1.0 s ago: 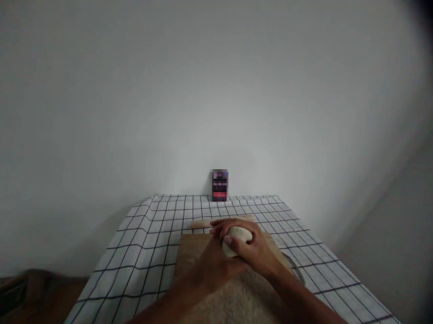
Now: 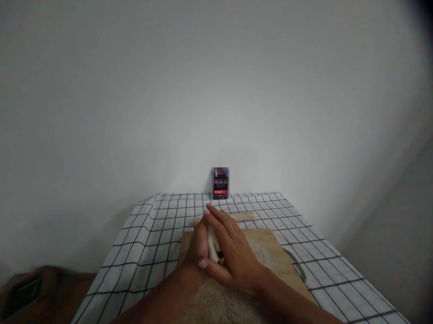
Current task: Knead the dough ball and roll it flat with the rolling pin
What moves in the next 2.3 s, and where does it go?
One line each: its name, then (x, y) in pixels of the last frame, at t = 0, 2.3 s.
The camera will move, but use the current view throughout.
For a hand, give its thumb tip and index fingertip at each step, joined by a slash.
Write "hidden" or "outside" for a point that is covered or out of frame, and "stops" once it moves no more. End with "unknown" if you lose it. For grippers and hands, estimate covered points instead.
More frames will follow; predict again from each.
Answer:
white dough ball: (214, 246) (238, 228)
left hand: (216, 212)/(221, 215) (228, 212)/(243, 220)
right hand: (197, 265)/(200, 213) (227, 234)/(224, 214)

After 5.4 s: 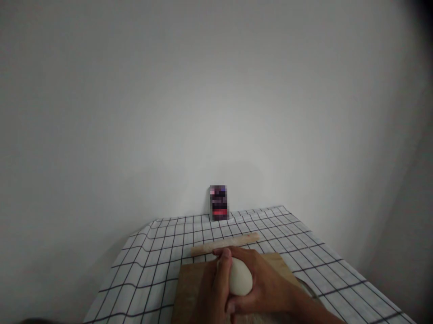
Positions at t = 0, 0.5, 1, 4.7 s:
white dough ball: (239, 277) (240, 278) (237, 274) (225, 267)
left hand: (226, 284)/(228, 256) (236, 289)/(229, 256) (237, 262)/(240, 269) (219, 242)/(227, 254)
right hand: (225, 322)/(213, 263) (225, 305)/(212, 260) (226, 280)/(215, 260) (221, 287)/(213, 243)

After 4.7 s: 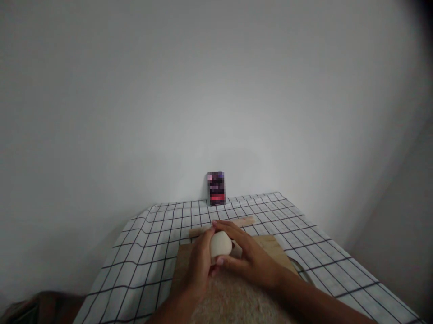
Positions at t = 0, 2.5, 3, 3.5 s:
white dough ball: (221, 246) (231, 244) (234, 238) (238, 239)
left hand: (216, 224)/(223, 235) (230, 227)/(237, 233) (232, 227)/(244, 238) (236, 231)/(245, 235)
right hand: (216, 263)/(210, 224) (219, 266)/(217, 227) (220, 251)/(223, 235) (224, 250)/(224, 240)

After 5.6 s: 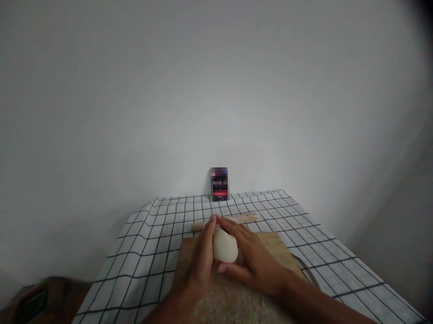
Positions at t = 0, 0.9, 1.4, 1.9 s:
white dough ball: (225, 247) (229, 259) (232, 262) (230, 249)
right hand: (216, 271)/(213, 220) (214, 286)/(211, 224) (223, 280)/(209, 231) (222, 264)/(217, 218)

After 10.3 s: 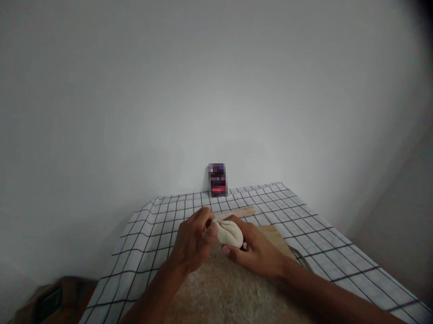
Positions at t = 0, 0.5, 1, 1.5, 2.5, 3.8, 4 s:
white dough ball: (229, 234) (228, 249) (232, 248) (230, 243) (232, 238) (238, 242) (239, 240)
left hand: (218, 224)/(214, 233) (216, 219)/(213, 242) (237, 241)/(222, 251) (222, 228)/(220, 243) (230, 239)/(218, 239) (241, 247)/(227, 248) (238, 242)/(232, 248)
right hand: (218, 253)/(221, 239) (219, 238)/(222, 246) (229, 230)/(232, 247) (227, 230)/(221, 241) (225, 265)/(221, 239) (237, 281)/(229, 250) (238, 273)/(232, 249)

